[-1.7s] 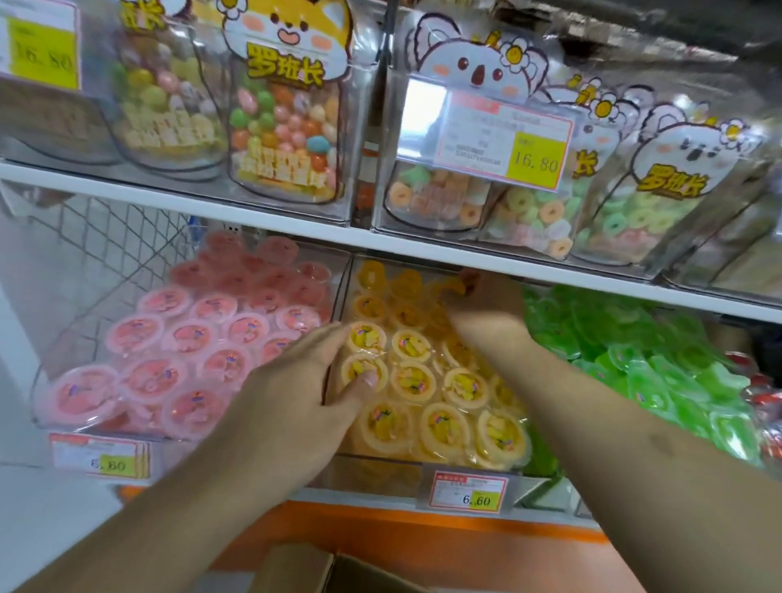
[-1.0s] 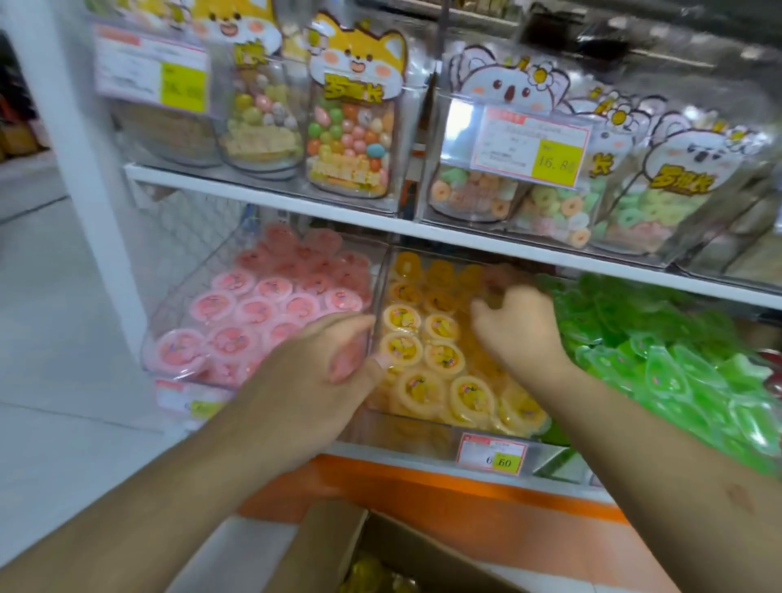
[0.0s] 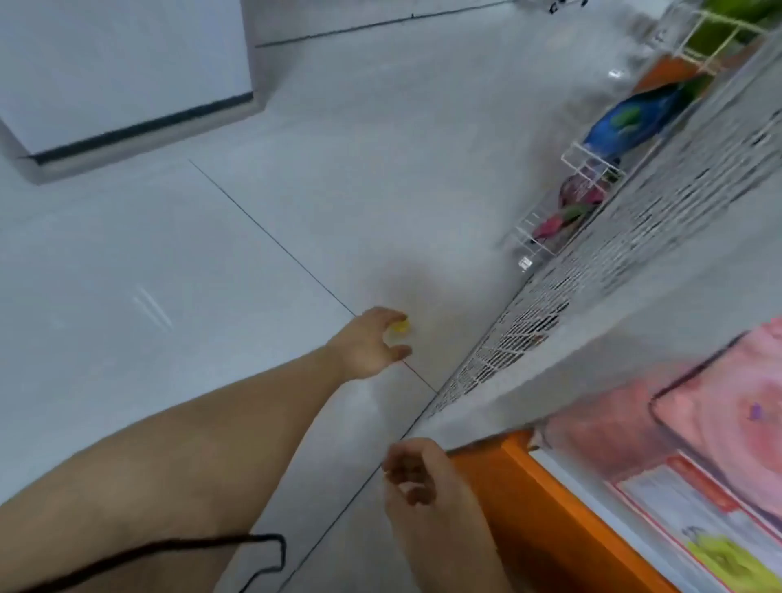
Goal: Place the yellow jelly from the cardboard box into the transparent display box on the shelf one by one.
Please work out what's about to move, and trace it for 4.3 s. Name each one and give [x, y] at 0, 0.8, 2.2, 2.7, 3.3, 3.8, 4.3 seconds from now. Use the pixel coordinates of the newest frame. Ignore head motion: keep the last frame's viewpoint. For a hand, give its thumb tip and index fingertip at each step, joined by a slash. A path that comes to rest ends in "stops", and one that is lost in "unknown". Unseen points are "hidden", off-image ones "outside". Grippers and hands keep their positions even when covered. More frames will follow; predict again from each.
yellow jelly cup: [400, 326] [377, 354] outside outside outside stops
left hand: [411, 348]/[401, 314] [362, 356]/[371, 358] outside outside unknown
right hand: [384, 497]/[382, 466] [385, 485]/[384, 451] outside outside outside outside outside

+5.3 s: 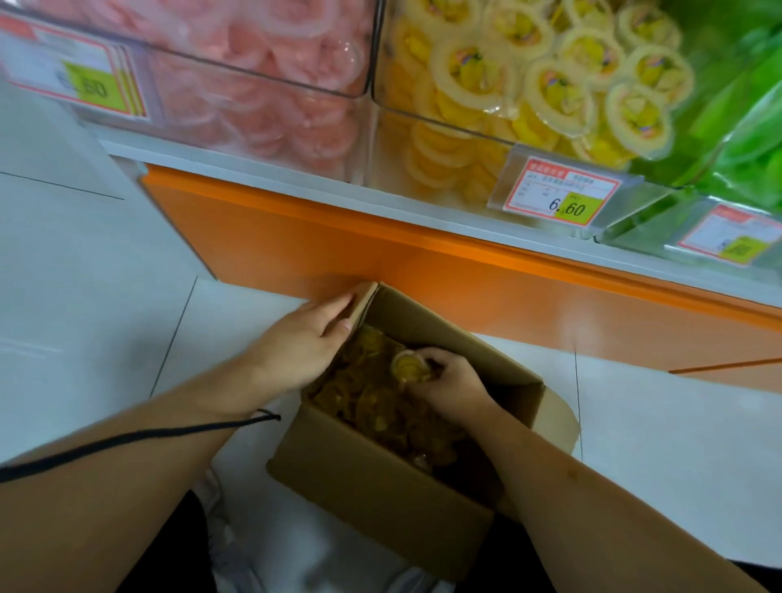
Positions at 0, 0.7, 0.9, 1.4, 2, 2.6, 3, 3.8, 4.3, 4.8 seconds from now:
yellow jelly cup: [409, 367] [524, 194] [534, 166] [605, 79] outside outside outside stops
yellow jelly cup: hidden [509, 116] [459, 101] [498, 75] outside outside outside outside outside outside
yellow jelly cup: hidden [440, 170] [424, 137] [452, 104] outside outside outside outside outside outside
left hand: [353, 315]/[355, 286] outside/[581, 89] outside/[547, 56] [513, 8]/[539, 38] outside outside outside outside outside outside
right hand: [402, 385]/[405, 362] [440, 259]/outside [457, 201]/outside [600, 56]/outside outside outside outside outside outside outside

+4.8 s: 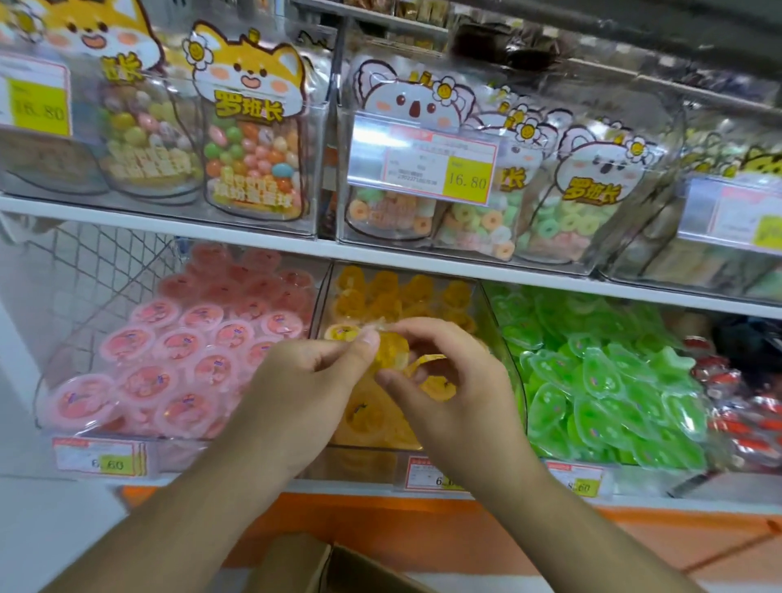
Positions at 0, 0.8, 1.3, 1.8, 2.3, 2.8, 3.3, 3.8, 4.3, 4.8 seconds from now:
yellow jelly cup: [390, 350] [429, 305] [419, 312] [419, 312] hidden hidden hidden hidden hidden hidden
yellow jelly cup: hidden hidden hidden hidden hidden hidden hidden outside [400, 555] [444, 413]
yellow jelly cup: hidden hidden hidden hidden hidden hidden hidden outside [348, 579] [358, 440]
left hand: [373, 333]/[369, 382] [339, 370]/[325, 326] [371, 416]/[365, 365] outside/[332, 552] outside/[326, 555] outside/[322, 560] outside/[321, 562] outside/[325, 560] outside/[369, 589] [406, 469]/[398, 442]
right hand: [382, 374]/[393, 333] [423, 316]/[426, 303] [419, 397]/[431, 358] outside outside outside outside outside outside/[367, 557] [422, 443]/[459, 398]

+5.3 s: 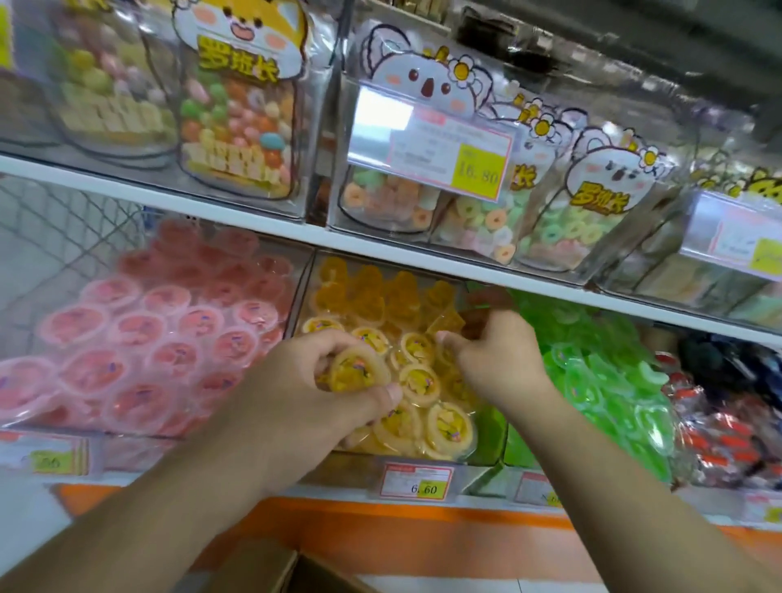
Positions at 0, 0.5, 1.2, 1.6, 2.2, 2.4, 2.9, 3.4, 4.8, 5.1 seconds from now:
yellow jelly cup: [470, 324] [450, 306] [443, 318] stops
yellow jelly cup: [356, 370] [335, 368] [362, 375] [355, 353] [324, 320] stops
yellow jelly cup: hidden hidden hidden hidden hidden hidden hidden hidden [339, 550] [380, 484]
yellow jelly cup: hidden hidden hidden hidden hidden hidden hidden hidden outside [350, 540]
left hand: [402, 383]/[392, 369] [386, 381]/[366, 354] [376, 357]/[391, 373] [347, 338]/[368, 363] [294, 369]/[290, 346] [296, 370]/[298, 326] outside/[284, 579] outside/[260, 591] outside/[327, 553] [338, 535]/[377, 507]
right hand: [439, 331]/[463, 332] [440, 308]/[450, 304] [372, 419]/[371, 374] [359, 381]/[376, 344] [319, 329]/[318, 297] [338, 334]/[335, 298] outside outside outside/[321, 510] [391, 555]/[389, 458]

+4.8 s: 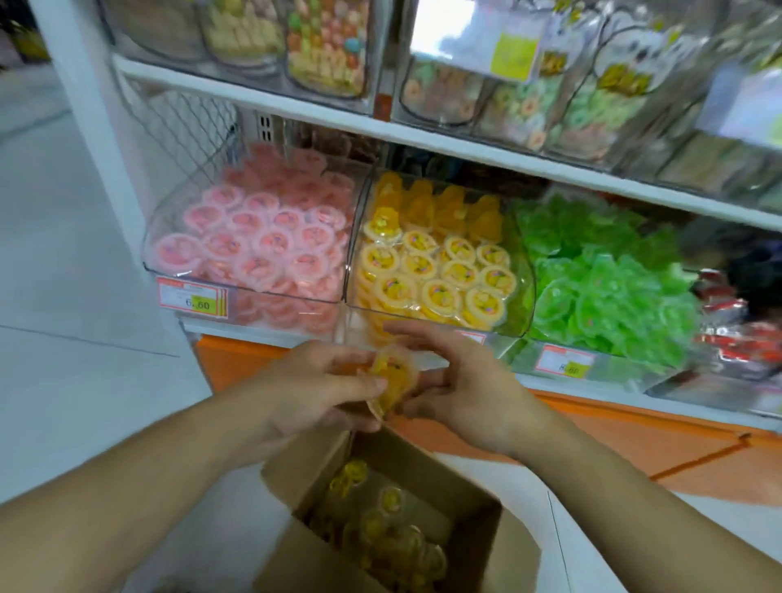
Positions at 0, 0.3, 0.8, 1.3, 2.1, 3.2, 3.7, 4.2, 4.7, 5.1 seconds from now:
yellow jelly cup: [397, 367] [427, 314] [447, 231] [423, 230] stops
yellow jelly cup: [384, 391] [406, 335] [384, 253] [378, 246] [442, 241] [458, 241] stops
left hand: [383, 387]/[389, 369] [401, 317]/[426, 317] [390, 230]/[385, 225] [383, 234]/[380, 227] [432, 238]/[417, 224] [385, 272]/[374, 229] [380, 270]/[375, 229] [384, 387]/[389, 362] [350, 441]/[355, 414] [339, 442]/[350, 412]
right hand: [406, 414]/[385, 336] [435, 354]/[435, 295] [444, 232]/[456, 222] [423, 233]/[430, 208] [445, 240]/[457, 223] [470, 247]/[464, 222] [484, 248]/[472, 219] [465, 339]/[446, 328] [389, 530]/[383, 491] [378, 545]/[370, 509]

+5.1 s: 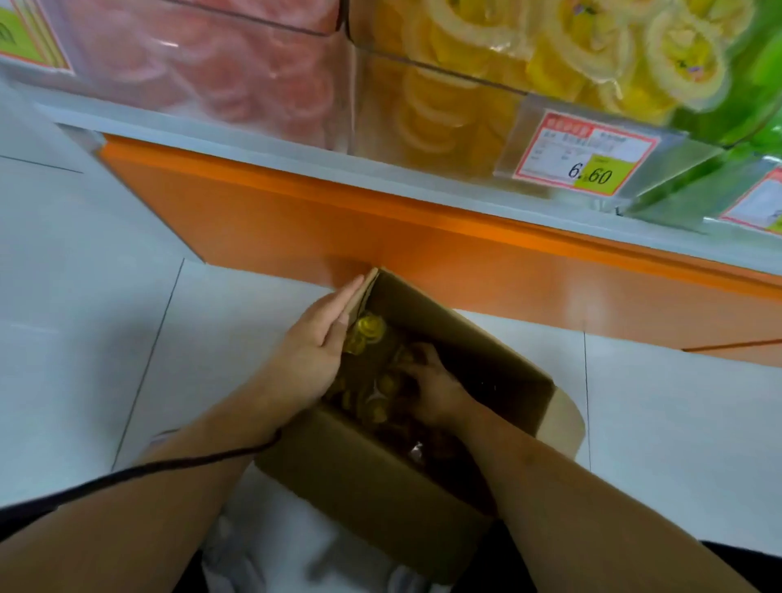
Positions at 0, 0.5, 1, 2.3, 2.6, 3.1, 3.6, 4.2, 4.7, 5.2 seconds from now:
yellow jelly cup: hidden hidden [445, 308] outside outside outside outside stops
yellow jelly cup: hidden hidden [408, 343] outside outside outside outside outside outside outside
yellow jelly cup: hidden hidden [440, 391] outside outside outside outside outside outside outside
left hand: [348, 310]/[363, 270] [348, 310]/[363, 269] [357, 258]/[362, 291] outside outside outside outside outside outside outside
right hand: [397, 407]/[387, 369] [402, 383]/[389, 363] [427, 381]/[392, 303] outside outside outside outside outside outside outside

